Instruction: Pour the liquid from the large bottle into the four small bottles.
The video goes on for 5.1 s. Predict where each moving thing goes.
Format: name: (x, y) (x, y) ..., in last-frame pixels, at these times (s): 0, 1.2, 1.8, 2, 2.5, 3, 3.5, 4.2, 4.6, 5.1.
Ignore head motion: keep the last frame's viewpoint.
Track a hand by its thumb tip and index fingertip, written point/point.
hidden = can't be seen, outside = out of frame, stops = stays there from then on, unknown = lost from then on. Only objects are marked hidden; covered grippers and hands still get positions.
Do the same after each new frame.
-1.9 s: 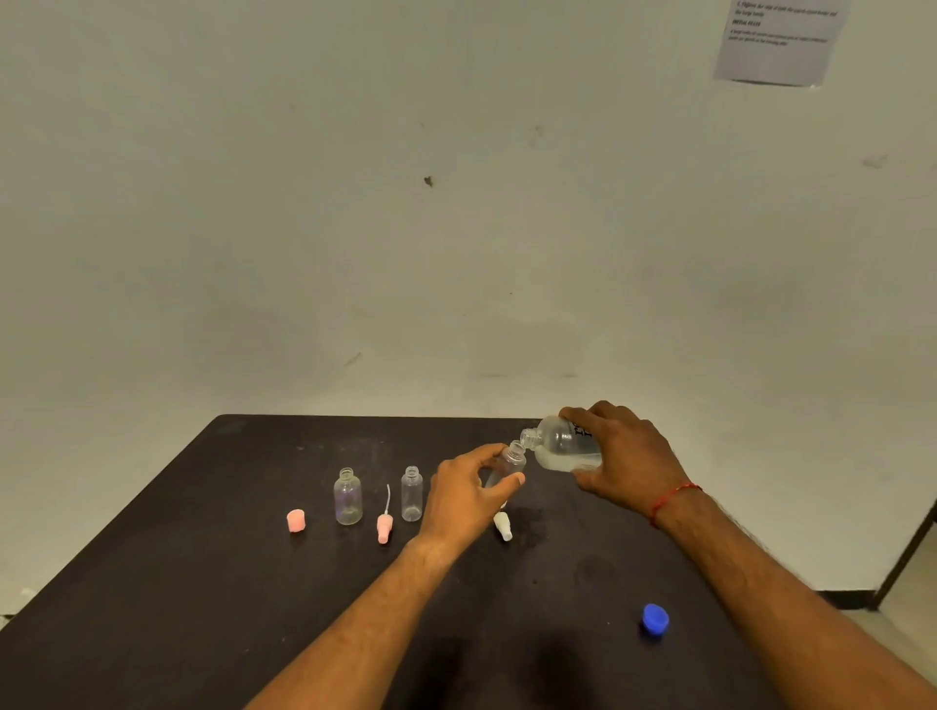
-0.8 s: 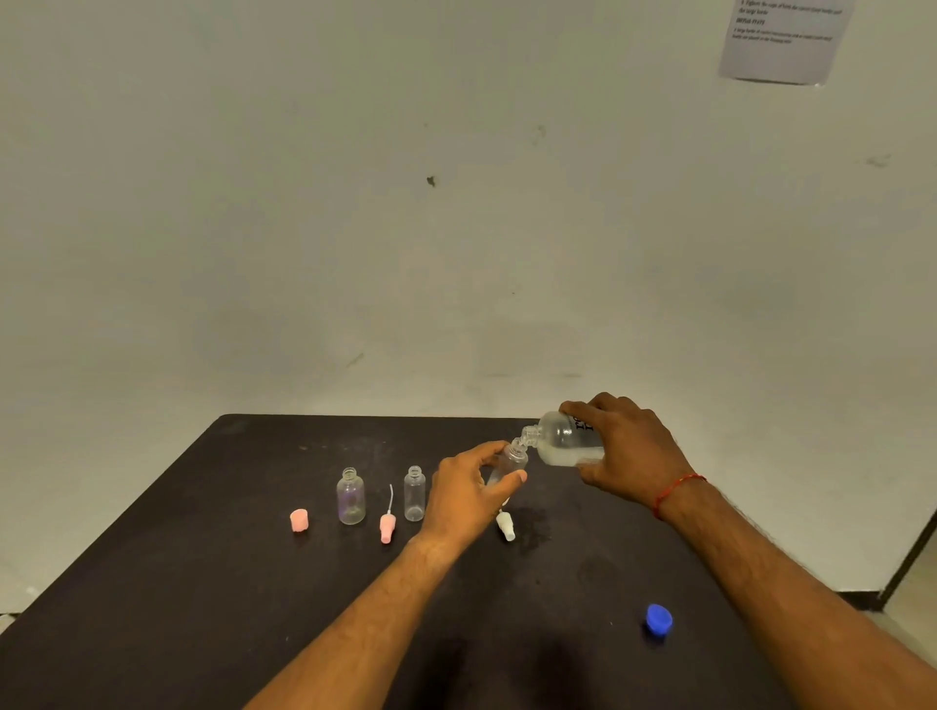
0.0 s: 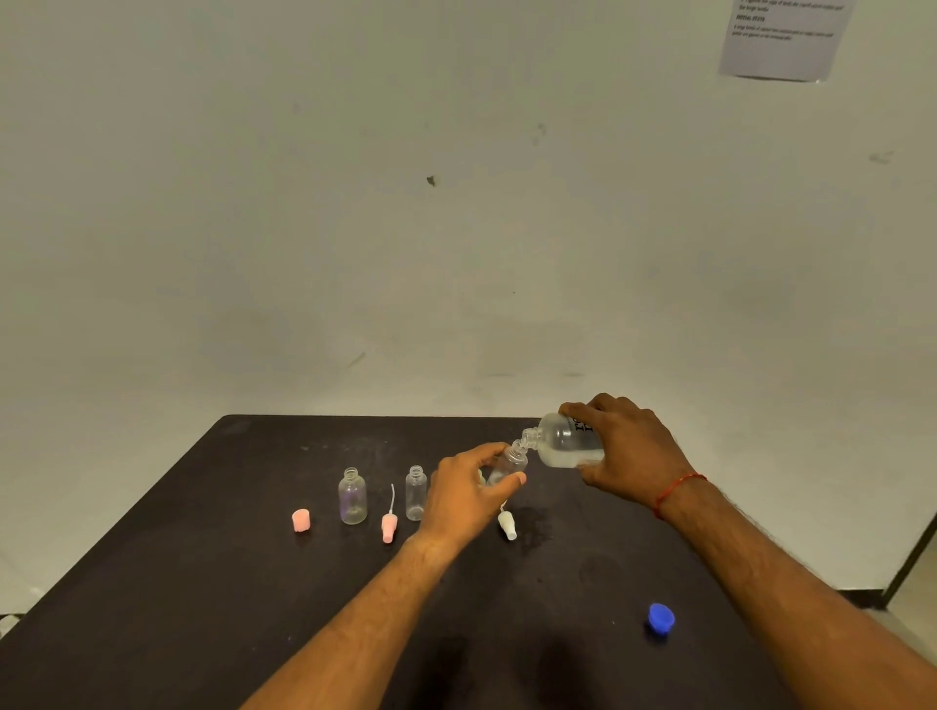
large clear bottle with label: (575, 441) (578, 440) (580, 441) (580, 440) (586, 447) (614, 486) (623, 501) (617, 504) (590, 506) (576, 514)
small clear bottle: (507, 467) (508, 467) (510, 468) (511, 469) (519, 468) (541, 484) (540, 497) (542, 499) stops
left hand: (523, 472)/(518, 452) (523, 472)/(519, 449) (527, 473)/(522, 452) (528, 473)/(523, 453) (534, 474)/(528, 448) (554, 484)/(545, 465) (555, 498)/(541, 488) (552, 499)/(536, 474) (481, 477)/(470, 482) (484, 495)/(466, 476)
right hand: (580, 466)/(562, 406) (585, 465)/(564, 405) (587, 464)/(565, 405) (587, 464)/(565, 404) (588, 472)/(574, 411) (593, 502)/(611, 453) (598, 512)/(625, 472) (591, 517)/(617, 474) (565, 521)/(590, 477) (551, 528)/(575, 482)

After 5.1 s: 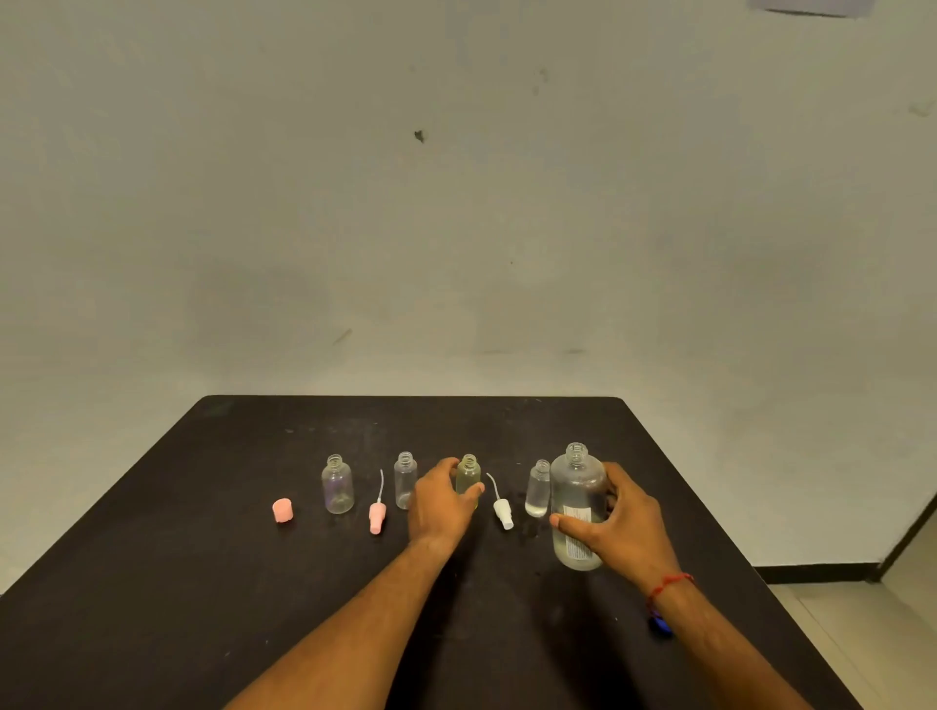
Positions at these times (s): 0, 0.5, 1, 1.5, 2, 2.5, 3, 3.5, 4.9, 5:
large clear bottle with label: (578, 507) (566, 494) (531, 452) (523, 445) (526, 440) (532, 440) stops
small yellow-tinted bottle: (467, 479) (470, 463) (463, 456) (449, 460) (451, 462) (455, 466) (457, 469) stops
left hand: (479, 483)/(459, 462) (481, 469)/(472, 450) (476, 467)/(470, 441) (464, 469)/(457, 441) (465, 471)/(461, 455) (471, 473)/(463, 449) (474, 475)/(464, 444) (474, 476)/(467, 455) stops
right hand: (551, 522)/(577, 472) (539, 511)/(562, 454) (523, 491)/(524, 418) (523, 482)/(513, 408) (528, 472)/(514, 400) stops

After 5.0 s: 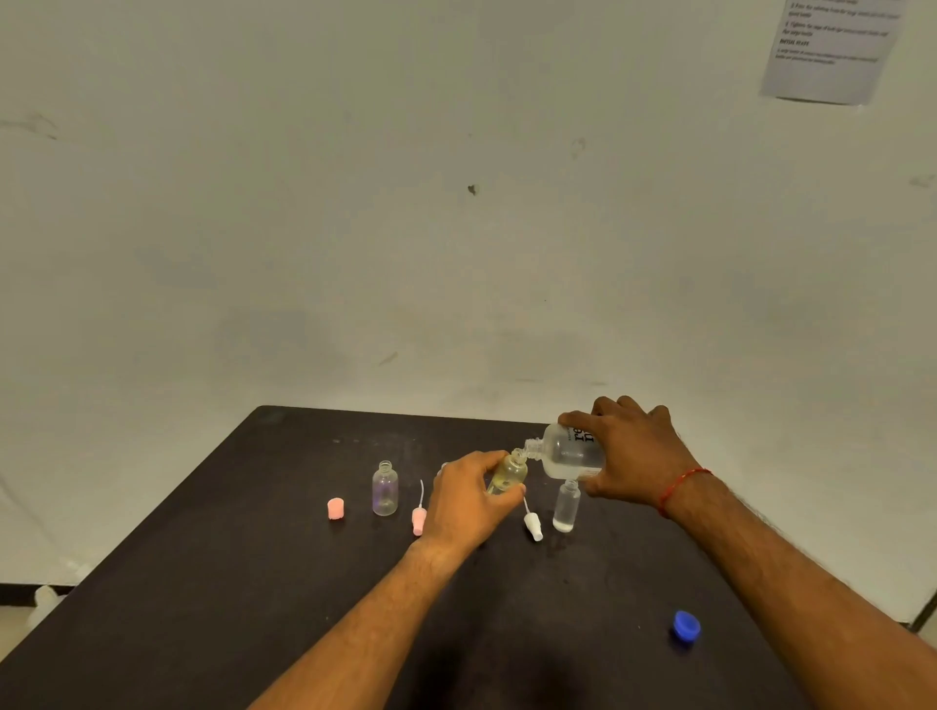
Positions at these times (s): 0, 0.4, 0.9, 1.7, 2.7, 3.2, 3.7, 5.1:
large clear bottle with label: (575, 451) (576, 452) (577, 453) (581, 458) (628, 516) (625, 515) (591, 504) (515, 458)
small yellow-tinted bottle: (508, 473) (508, 473) (509, 475) (515, 474) (507, 499) stops
left hand: (522, 478)/(514, 457) (522, 477)/(512, 454) (522, 481)/(517, 463) (530, 482)/(525, 462) (520, 500)/(510, 485) (518, 498)/(493, 469) (455, 480)/(423, 458) (466, 477)/(455, 447)
right hand: (569, 481)/(558, 413) (570, 480)/(559, 413) (571, 481)/(561, 415) (581, 488)/(569, 425) (604, 530)/(626, 487) (599, 531)/(624, 486) (564, 522)/(589, 473) (506, 488)/(506, 418)

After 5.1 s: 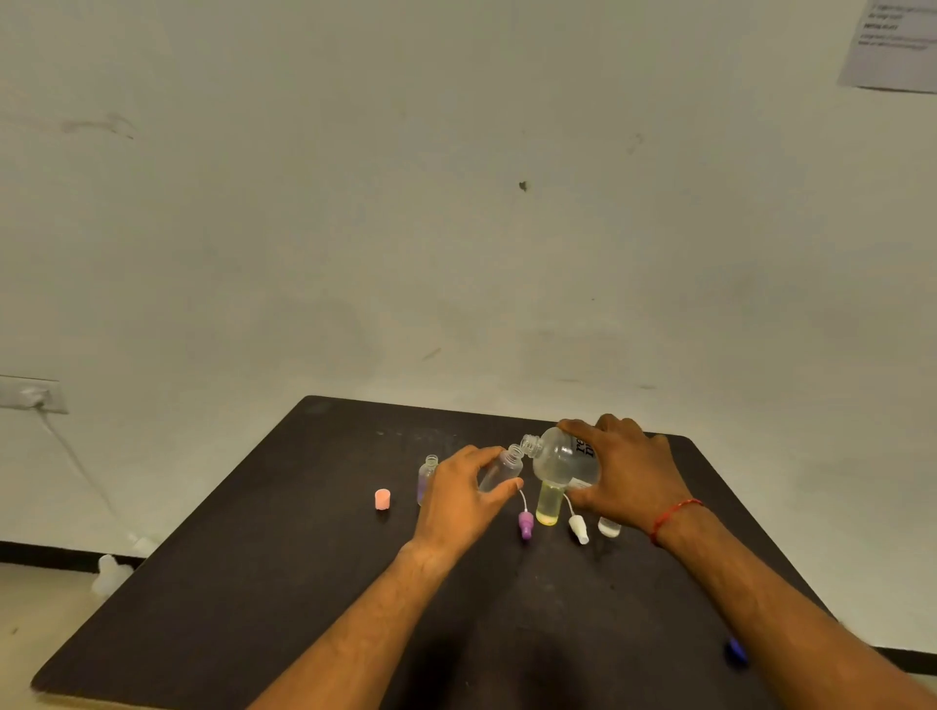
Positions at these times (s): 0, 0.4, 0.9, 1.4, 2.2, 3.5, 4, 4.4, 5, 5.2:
right hand: (560, 489)/(559, 418) (563, 481)/(559, 412) (568, 476)/(559, 408) (566, 470)/(556, 405) (565, 469)/(555, 406) (568, 470)/(557, 408) (575, 469)/(557, 404) stops

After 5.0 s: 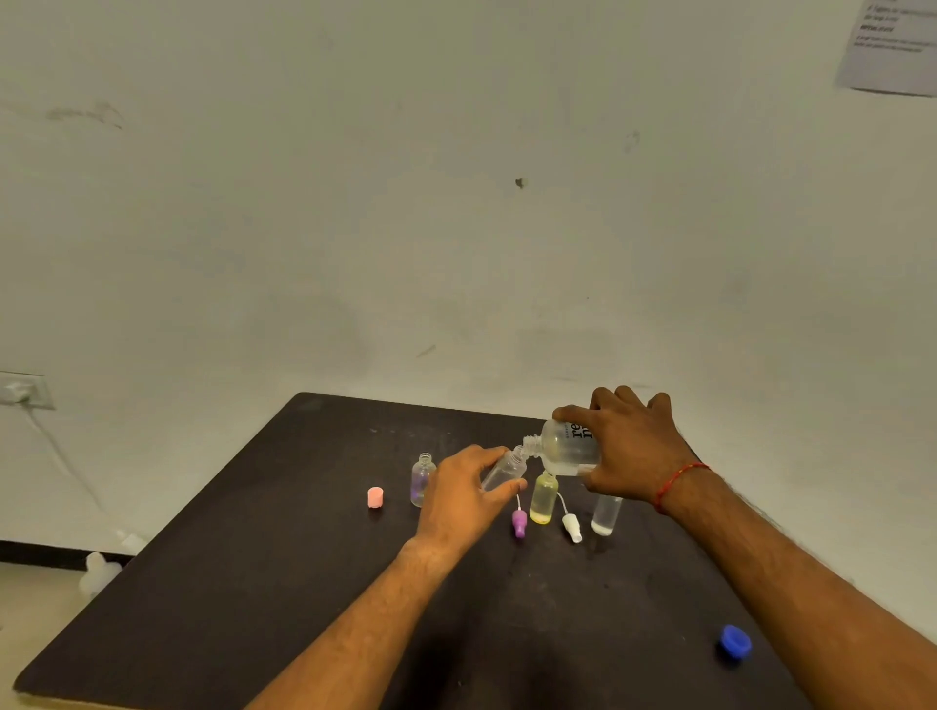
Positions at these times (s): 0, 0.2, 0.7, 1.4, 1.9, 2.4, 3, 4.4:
large clear bottle with label: (574, 447) (574, 448) (573, 455) (607, 502) (600, 501) (570, 498) (567, 488) (583, 449)
small clear bottle: (504, 470) (504, 471) (506, 470) (495, 483) (492, 485) (492, 484) (492, 484) hidden
small purple-tinted bottle: (422, 480) (422, 480) (422, 480) (422, 480) (422, 480) (422, 480) (431, 461) (504, 469)
left hand: (524, 478)/(510, 447) (523, 478)/(510, 447) (524, 478)/(510, 446) (504, 488)/(492, 467) (502, 491)/(479, 460) (440, 466)/(407, 441) (445, 468)/(430, 453) (520, 478)/(510, 439)
right hand: (569, 469)/(554, 404) (572, 469)/(555, 406) (571, 480)/(560, 416) (578, 517)/(605, 469) (571, 514)/(601, 466) (540, 512)/(569, 461) (540, 505)/(564, 453) (577, 469)/(566, 403)

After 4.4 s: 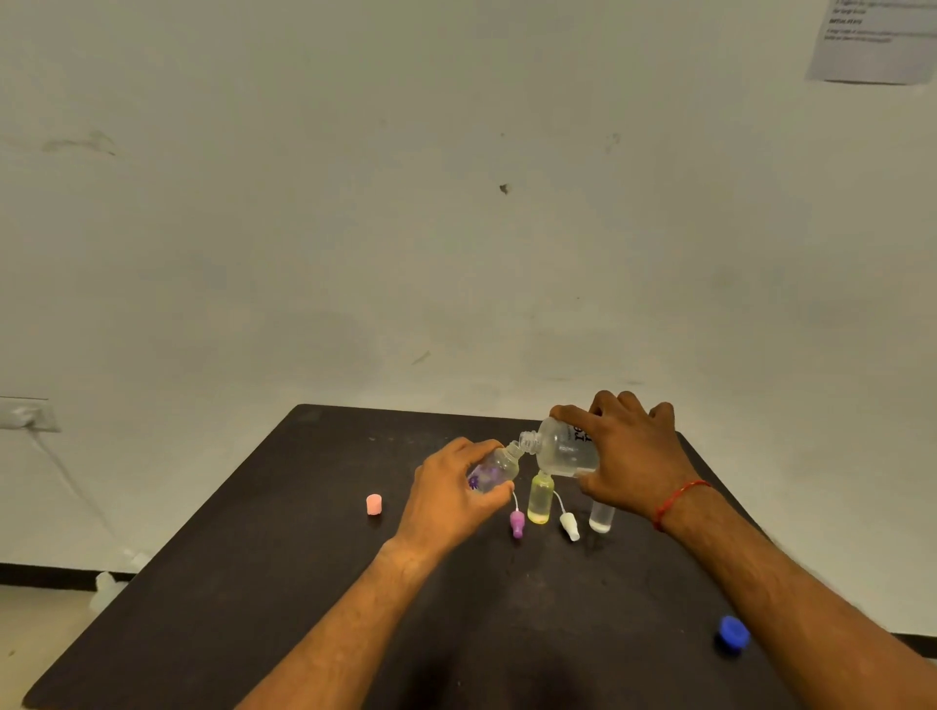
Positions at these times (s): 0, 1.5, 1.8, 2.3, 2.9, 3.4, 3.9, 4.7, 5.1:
right hand: (565, 467)/(552, 402) (585, 458)/(549, 397) (586, 457)/(548, 396) (589, 453)/(547, 396) (587, 451)/(545, 396) (591, 446)/(544, 392) (588, 445)/(540, 389) (597, 452)/(546, 401) (557, 477)/(547, 414)

